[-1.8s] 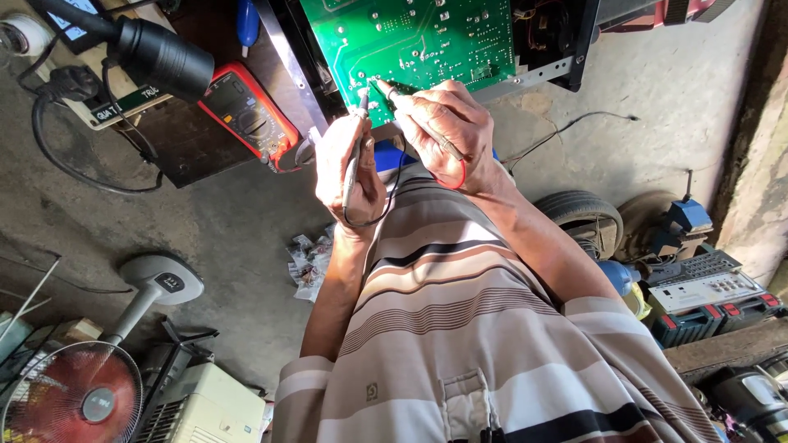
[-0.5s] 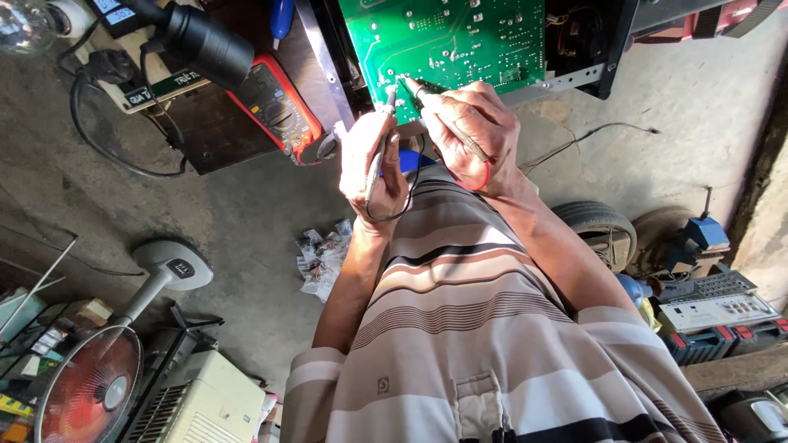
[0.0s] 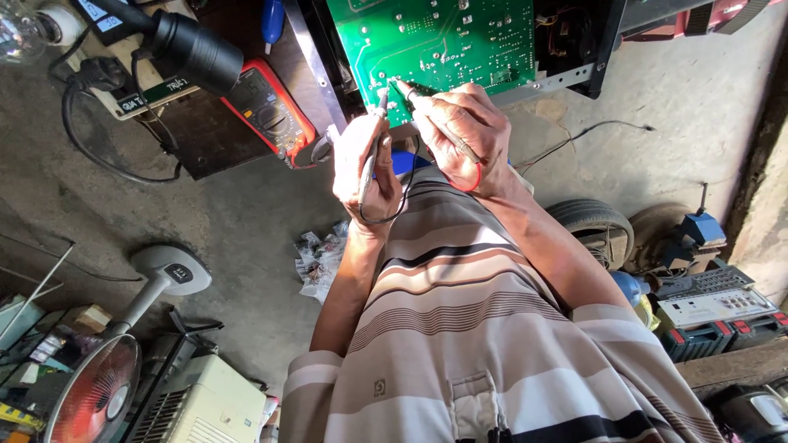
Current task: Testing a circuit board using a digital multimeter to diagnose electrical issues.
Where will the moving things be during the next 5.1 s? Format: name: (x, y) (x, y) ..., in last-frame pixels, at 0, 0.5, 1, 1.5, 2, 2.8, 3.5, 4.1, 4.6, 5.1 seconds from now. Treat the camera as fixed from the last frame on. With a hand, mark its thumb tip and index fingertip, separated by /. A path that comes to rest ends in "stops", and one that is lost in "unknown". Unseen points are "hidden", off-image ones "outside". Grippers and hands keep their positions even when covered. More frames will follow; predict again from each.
gray multimeter probe with black lead: (373, 146) (380, 146) (429, 125) stops
red-tipped multimeter probe with red lead: (438, 119) (476, 116) (506, 103) stops
left hand: (382, 144)/(379, 123) (394, 143)/(387, 122) (436, 127)/(434, 101) stops
right hand: (417, 107)/(419, 100) (463, 113)/(459, 108) (485, 88)/(489, 81) (483, 90)/(486, 83) stops

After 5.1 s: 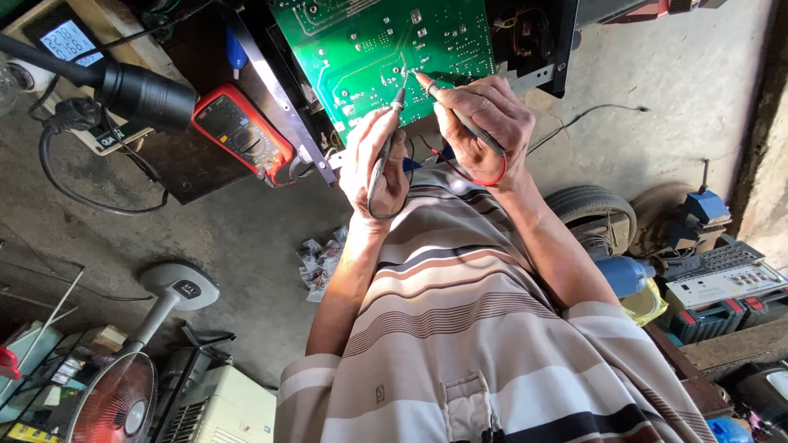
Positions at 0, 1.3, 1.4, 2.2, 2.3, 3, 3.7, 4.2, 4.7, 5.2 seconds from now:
gray multimeter probe with black lead: (389, 139) (388, 141) (388, 142) (388, 140) (388, 141) (387, 141) (334, 169) (331, 168) (328, 173) (335, 169)
red-tipped multimeter probe with red lead: (459, 113) (458, 115) (458, 116) (457, 114) (458, 114) (458, 114) (410, 138) stops
left hand: (398, 141)/(393, 117) (395, 141)/(392, 117) (395, 140)/(391, 117) (397, 136)/(391, 117) (395, 139)/(391, 117) (396, 137)/(390, 117) (347, 165)/(341, 150) (341, 163)/(337, 147) (339, 167)/(333, 151) (344, 166)/(340, 148)
right hand: (436, 98)/(438, 97) (438, 102)/(438, 96) (439, 101)/(438, 97) (437, 103)/(438, 96) (438, 101)/(437, 95) (438, 102)/(437, 96) (388, 132)/(392, 130) (383, 129)/(384, 127) stops

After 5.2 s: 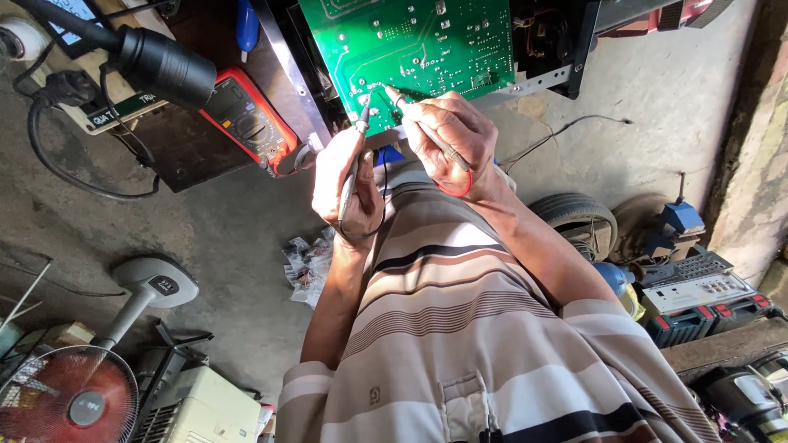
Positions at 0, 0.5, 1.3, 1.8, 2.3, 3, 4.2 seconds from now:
red-tipped multimeter probe with red lead: (427, 127) (423, 129) (409, 130) stops
right hand: (407, 117)/(407, 113) (405, 118)/(404, 114) (389, 121)/(391, 117) stops

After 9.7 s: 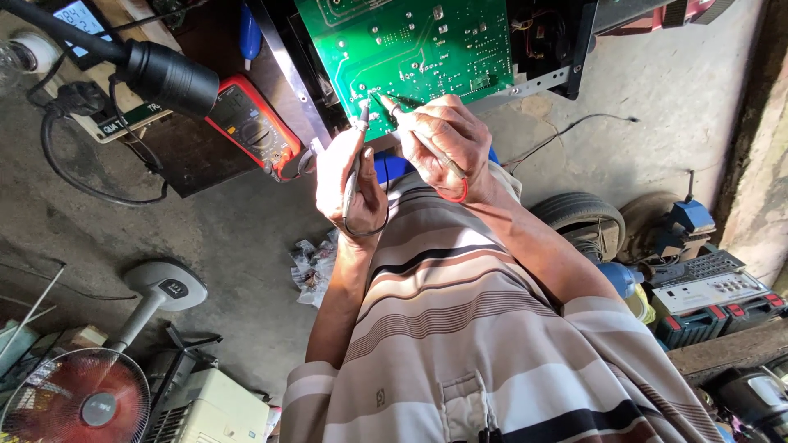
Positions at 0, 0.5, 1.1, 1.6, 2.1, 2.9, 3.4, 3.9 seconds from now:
gray multimeter probe with black lead: (356, 158) (355, 158) (343, 167) (339, 164) stops
left hand: (366, 152)/(362, 134) (365, 152)/(363, 134) (351, 161)/(345, 141) (346, 159)/(337, 139) (345, 159)/(335, 140) (351, 151)/(344, 134) (349, 151)/(343, 132) (345, 151)/(337, 133)

